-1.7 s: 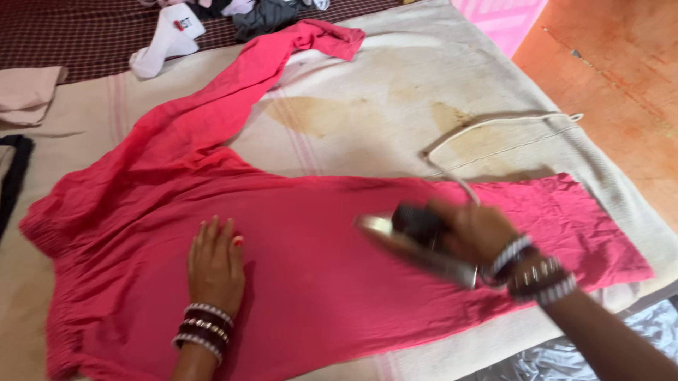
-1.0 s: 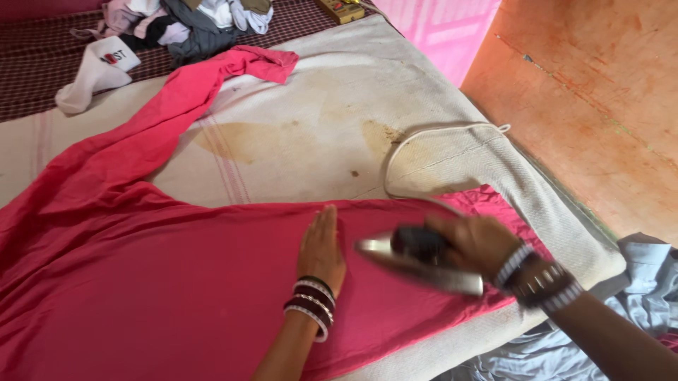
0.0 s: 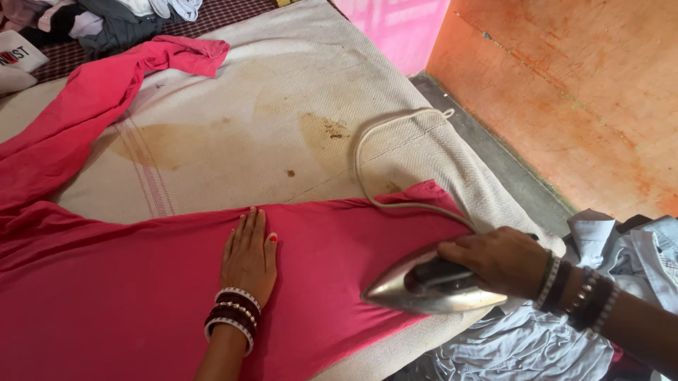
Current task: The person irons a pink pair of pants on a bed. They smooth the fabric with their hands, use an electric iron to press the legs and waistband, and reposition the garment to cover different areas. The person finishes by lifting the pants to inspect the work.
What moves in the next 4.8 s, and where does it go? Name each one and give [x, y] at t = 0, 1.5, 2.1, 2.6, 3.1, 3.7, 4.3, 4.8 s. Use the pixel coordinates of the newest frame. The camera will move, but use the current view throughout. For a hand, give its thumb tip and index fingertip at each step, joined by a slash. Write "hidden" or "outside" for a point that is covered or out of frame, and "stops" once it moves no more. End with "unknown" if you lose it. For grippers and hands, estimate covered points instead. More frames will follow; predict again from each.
pink pants: [138, 286] [138, 286] [112, 258] [120, 271] [88, 265] [84, 272] [89, 279] [59, 297]
electric iron with black handle: [436, 284] [395, 229] [348, 241] [378, 237] [268, 253] [153, 254] [301, 288] [140, 308]
left hand: [272, 237]/[257, 211] [267, 237]/[251, 212] [154, 220]/[154, 218] [84, 205]/[79, 202] [56, 197]/[31, 205] [56, 195]/[54, 203] [57, 194]/[39, 192] outside
right hand: [456, 269]/[434, 244] [416, 221]/[394, 183] [365, 228]/[352, 200] [381, 242]/[373, 219] [287, 242]/[281, 210] [181, 240]/[174, 217] [322, 286]/[314, 264] [162, 284]/[150, 266]

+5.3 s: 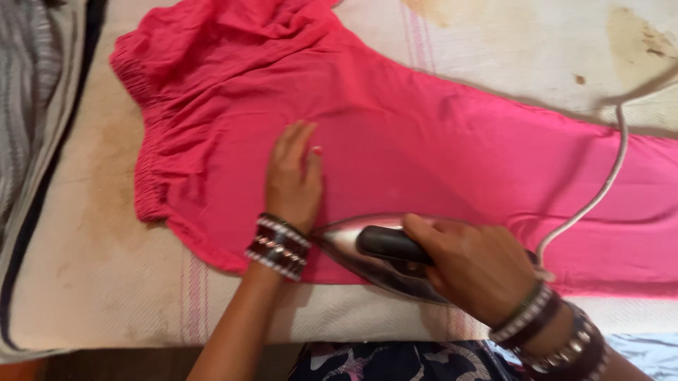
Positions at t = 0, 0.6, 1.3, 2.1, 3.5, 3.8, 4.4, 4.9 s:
pink pants: [339, 138] [339, 138] [339, 138] [339, 138] [325, 88] [327, 80] [308, 101] [308, 101]
electric iron with black handle: [394, 257] [655, 274] outside outside [399, 265] [243, 276] [411, 229] outside
left hand: [314, 150]/[311, 125] [483, 177]/[477, 138] [492, 168]/[489, 130] [480, 173]/[476, 135] [183, 201]/[130, 180] [157, 208]/[134, 183] [329, 146]/[327, 124] [472, 157]/[482, 122]
right hand: [421, 250]/[415, 225] outside outside outside [413, 186]/[397, 163] [323, 197]/[302, 164] [435, 201]/[433, 176] outside

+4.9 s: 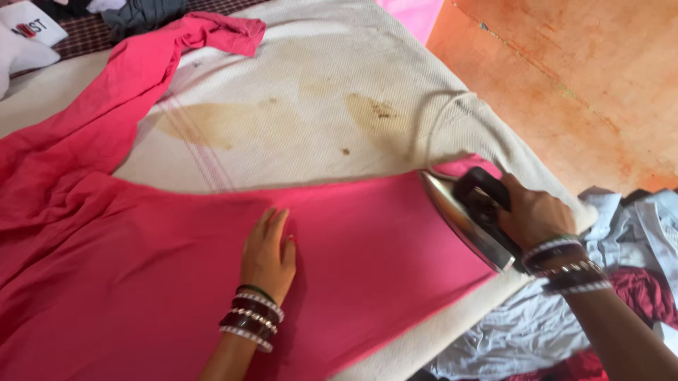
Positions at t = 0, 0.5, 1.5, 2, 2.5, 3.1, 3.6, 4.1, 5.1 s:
pink pants: [148, 254] [120, 276] outside [1, 331] outside outside outside outside [123, 237]
electric iron with black handle: [475, 217] [401, 181] [356, 129] [336, 106] stops
left hand: [289, 238]/[282, 210] [288, 215]/[280, 204] outside outside outside outside [151, 351]/[155, 313] [226, 253]/[229, 244] [337, 165]/[322, 146]
right hand: [495, 208]/[499, 186] [425, 162]/[425, 148] [65, 262]/[59, 261] [51, 113]/[12, 123] [244, 36]/[221, 26] [318, 164]/[320, 168] [309, 227]/[316, 209] [338, 204]/[338, 198] [345, 221]/[346, 211]

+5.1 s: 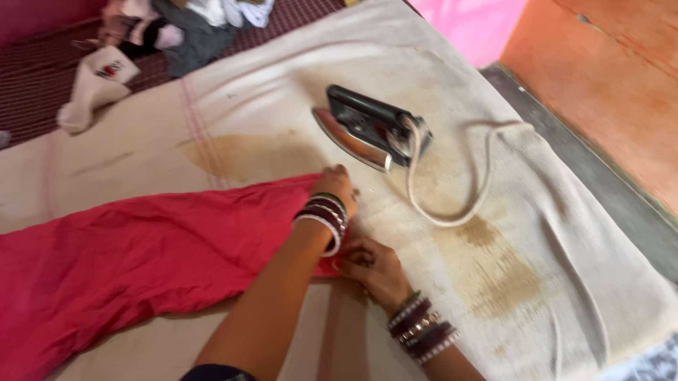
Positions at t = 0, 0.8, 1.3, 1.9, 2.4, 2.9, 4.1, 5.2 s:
pink pants: [138, 259] [43, 311] [119, 314] [33, 358] outside [1, 361] [87, 311] [59, 312]
left hand: [354, 194]/[340, 174] [384, 191]/[373, 172] [412, 202]/[408, 190] [193, 293]/[199, 278] [59, 275]/[62, 268] [28, 257]/[19, 242] [124, 234]/[130, 232] [187, 267]/[177, 230]
right hand: [340, 263]/[346, 251] [387, 291]/[392, 279] [441, 310]/[462, 294] [285, 289]/[273, 265] [172, 238]/[167, 222] [192, 253]/[199, 232] [409, 219]/[419, 208] [382, 275]/[376, 243]

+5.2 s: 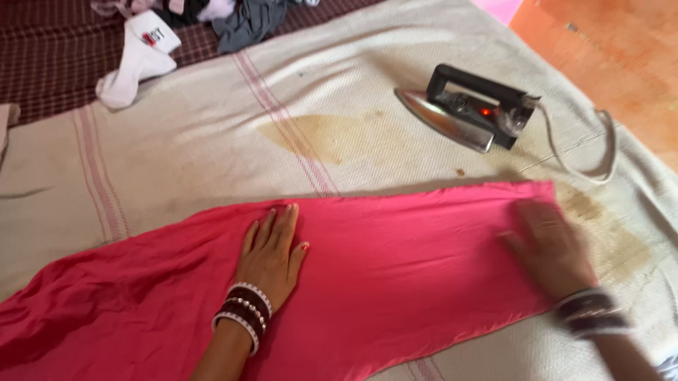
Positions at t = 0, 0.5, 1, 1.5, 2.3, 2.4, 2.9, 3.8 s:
pink pants: [233, 291] [122, 369] stops
electric iron with black handle: [466, 109] [466, 109] [466, 109] [466, 109] [508, 127] [534, 127] [453, 274] [340, 240]
left hand: [305, 244]/[291, 204] [384, 359]/[390, 301] [316, 235]/[302, 203] [302, 240]/[287, 208] [293, 252]/[277, 225] [291, 255]/[275, 228] [270, 270]/[254, 239] [251, 267]/[236, 238]
right hand: [506, 246]/[503, 215] [500, 272]/[501, 240] [458, 246]/[450, 212] [513, 165]/[523, 153] [517, 115]/[528, 108] [542, 118]/[551, 109] [484, 261]/[464, 224] [364, 225]/[353, 208]

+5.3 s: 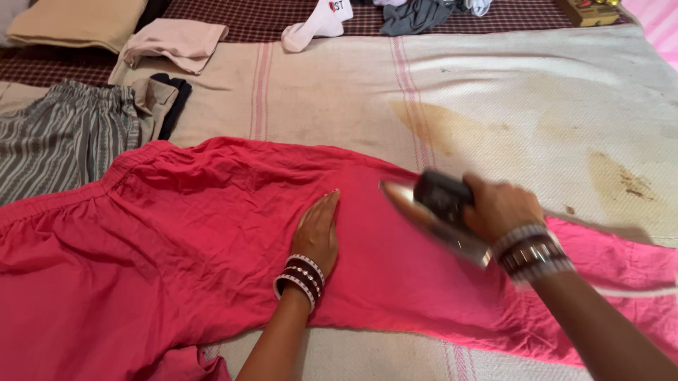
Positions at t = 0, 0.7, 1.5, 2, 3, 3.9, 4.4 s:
electric iron with black handle: [440, 215] [466, 252] [546, 272] [580, 349] [647, 266] [549, 237] [522, 323]
left hand: [328, 220]/[334, 191] [353, 215]/[348, 190] [356, 223]/[352, 198] [477, 236]/[473, 205] [489, 242]/[474, 207] [474, 232]/[467, 205] [421, 214]/[415, 192]
right hand: [467, 207]/[467, 193] [500, 245]/[499, 229] [580, 271]/[578, 243] [625, 343]/[609, 309] outside [591, 232]/[583, 213] [566, 320]/[555, 300]

